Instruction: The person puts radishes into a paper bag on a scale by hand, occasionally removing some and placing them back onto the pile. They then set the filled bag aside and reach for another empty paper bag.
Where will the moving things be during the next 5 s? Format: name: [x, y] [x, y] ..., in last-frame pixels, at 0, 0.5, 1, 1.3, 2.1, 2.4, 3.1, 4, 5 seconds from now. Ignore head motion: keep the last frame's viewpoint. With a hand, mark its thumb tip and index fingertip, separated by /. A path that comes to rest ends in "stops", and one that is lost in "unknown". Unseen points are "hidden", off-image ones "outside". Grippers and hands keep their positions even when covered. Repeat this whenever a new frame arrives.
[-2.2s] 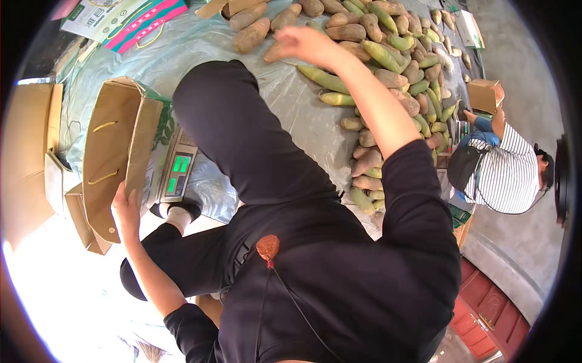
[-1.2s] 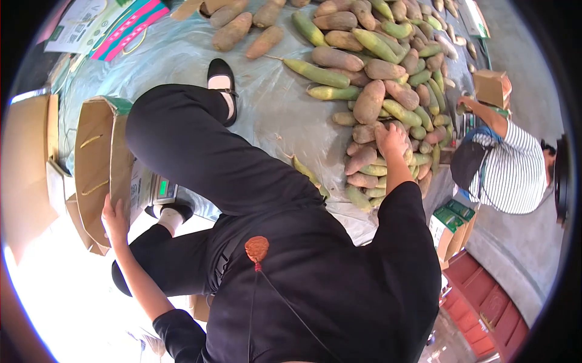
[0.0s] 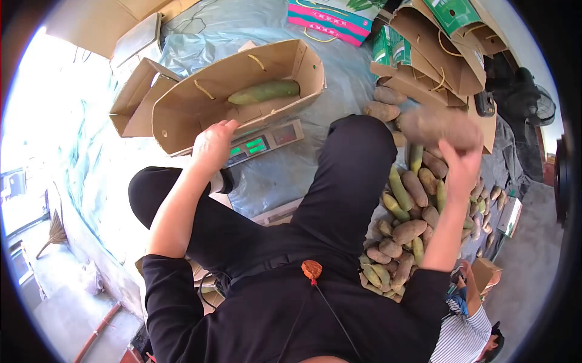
thick brown radish: [439, 129] [224, 93] [245, 114] stops
short reddish-brown radish: [369, 261] [369, 261] [369, 261] [369, 261] [360, 236] [353, 234] [402, 146] [204, 111] hidden
left hand: [230, 137]/[234, 127] [225, 137]/[232, 130] [230, 132]/[235, 122] [236, 133]/[240, 122] [238, 131]/[240, 121] [233, 132]/[232, 119] [213, 144]/[215, 139] [222, 160]/[232, 139] [244, 138]/[247, 129]
right hand: [441, 141]/[464, 118] [220, 101]/[235, 76] [246, 82]/[253, 80] [406, 99]/[402, 90] [365, 233]/[376, 233] [353, 230]/[367, 225] [393, 153]/[408, 136] [210, 109]/[194, 97] [369, 202]/[372, 194]

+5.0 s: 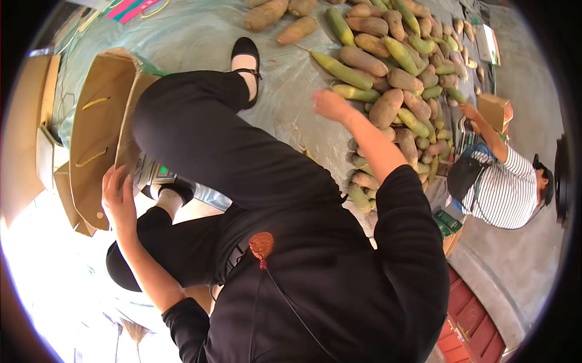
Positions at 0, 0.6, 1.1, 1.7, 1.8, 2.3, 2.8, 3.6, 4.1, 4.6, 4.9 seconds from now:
yellowish-green tapered radish: [309, 156] [311, 161] [324, 153] outside outside [111, 131] hidden hidden hidden [137, 124] [137, 124]
left hand: [125, 178]/[123, 167] [132, 170]/[128, 163] [132, 177]/[126, 169] [132, 195]/[125, 194] [131, 196]/[124, 196] [128, 197]/[120, 190] [122, 191]/[119, 184] [111, 172]/[112, 175] [108, 169]/[111, 172] [93, 184]/[97, 189] [93, 190]/[95, 196]
right hand: [314, 110]/[312, 100] [309, 170]/[315, 157] [318, 161]/[322, 147] [194, 10]/outside [106, 14]/outside [100, 135]/[85, 134] [264, 63]/[264, 56] [365, 89]/[366, 80] [342, 83]/[347, 65] [343, 81]/[345, 70] [330, 85]/[337, 71]

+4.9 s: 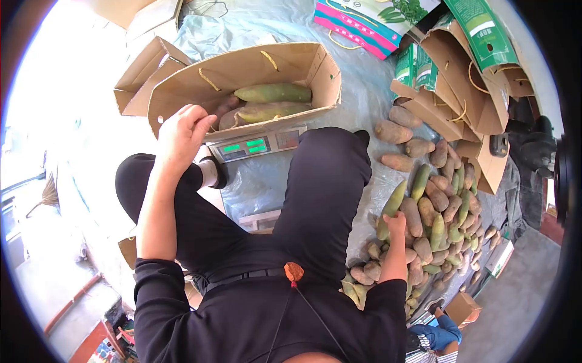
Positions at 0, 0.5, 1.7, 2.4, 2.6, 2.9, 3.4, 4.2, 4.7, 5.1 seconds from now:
long green radish with thin root: [392, 209] [421, 74] [244, 92] stops
left hand: [212, 118]/[203, 121] [198, 140]/[196, 134] [200, 141]/[200, 135] [208, 121]/[203, 123] [209, 118]/[203, 121] [212, 113]/[204, 115] [209, 111]/[202, 113] [207, 109]/[201, 111] [205, 110]/[200, 111] [212, 114]/[206, 115]
right hand: [384, 217]/[395, 212] [415, 87]/[413, 63] [407, 153]/[409, 143] [395, 260]/[402, 268] [393, 256]/[400, 266] [395, 255]/[400, 266] [394, 252]/[399, 265] [396, 253]/[402, 266] [395, 254]/[401, 265] [391, 249]/[400, 260]

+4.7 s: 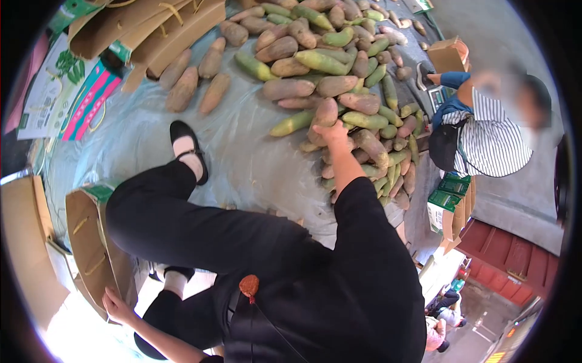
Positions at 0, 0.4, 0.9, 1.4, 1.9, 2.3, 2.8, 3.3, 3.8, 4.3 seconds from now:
large plump brown radish: [323, 121] [321, 122] [296, 128] [245, 107] [63, 177] [65, 267] hidden hidden hidden hidden
left hand: [106, 289]/[109, 290] [107, 288]/[110, 289] [112, 288]/[112, 286] [120, 284]/[114, 280] [122, 288]/[115, 278] [122, 288]/[117, 277] [120, 284]/[115, 276] [119, 281]/[114, 275] [117, 275]/[115, 270] [117, 273]/[116, 271]
right hand: [316, 129]/[337, 123] [312, 128]/[335, 119] [287, 136]/[304, 123] [242, 121]/[254, 96] [86, 166]/[75, 120] [88, 252]/[74, 246] [101, 227]/[99, 221] [113, 105]/[107, 94] [283, 99]/[291, 82] [281, 104]/[295, 84]

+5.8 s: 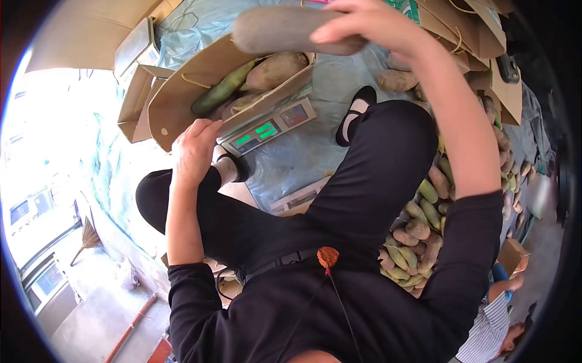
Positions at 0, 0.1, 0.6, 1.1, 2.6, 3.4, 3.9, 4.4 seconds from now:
long grey-brown radish: [296, 31] [256, 52] [224, 102] stops
green radish with yellow tip: [426, 184] [426, 184] [426, 184] [426, 184] [410, 177] [343, 30] [210, 90] [379, 48]
left hand: [215, 133]/[220, 124] [214, 133]/[219, 124] [215, 129]/[223, 119] [220, 121]/[222, 113] [225, 120]/[222, 115] [210, 121]/[209, 117] [203, 120]/[203, 117] [196, 123]/[201, 118]
right hand: [324, 44]/[319, 29] [276, 56]/[280, 45] [216, 91]/[220, 77] [429, 131]/[431, 127] [403, 180]/[400, 182] [362, 55]/[353, 15] [257, 89]/[240, 70] [380, 62]/[377, 33]

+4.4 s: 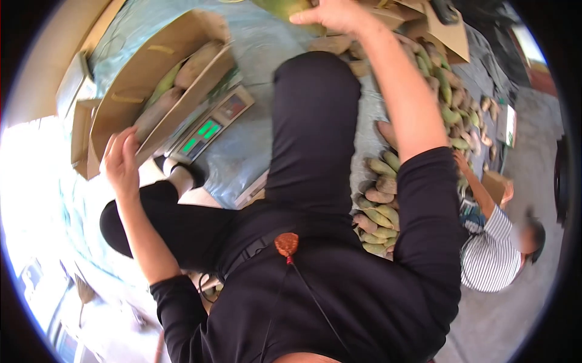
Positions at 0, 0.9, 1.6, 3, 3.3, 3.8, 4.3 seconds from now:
brown paper bag with green print and yellow handles: [164, 91] [164, 91] [164, 91] [160, 89] [156, 92] stops
green radish with yellow tip: [286, 9] [368, 141] [376, 137] stops
left hand: [129, 136]/[134, 129] [144, 127]/[146, 123] [137, 126]/[139, 118] [104, 155]/[104, 155] [107, 156]/[106, 150] stops
right hand: [294, 23]/outside [371, 140]/[371, 141] outside [224, 29]/[228, 25] [217, 34]/[215, 28] [220, 35]/[218, 27] [224, 32]/[224, 28]

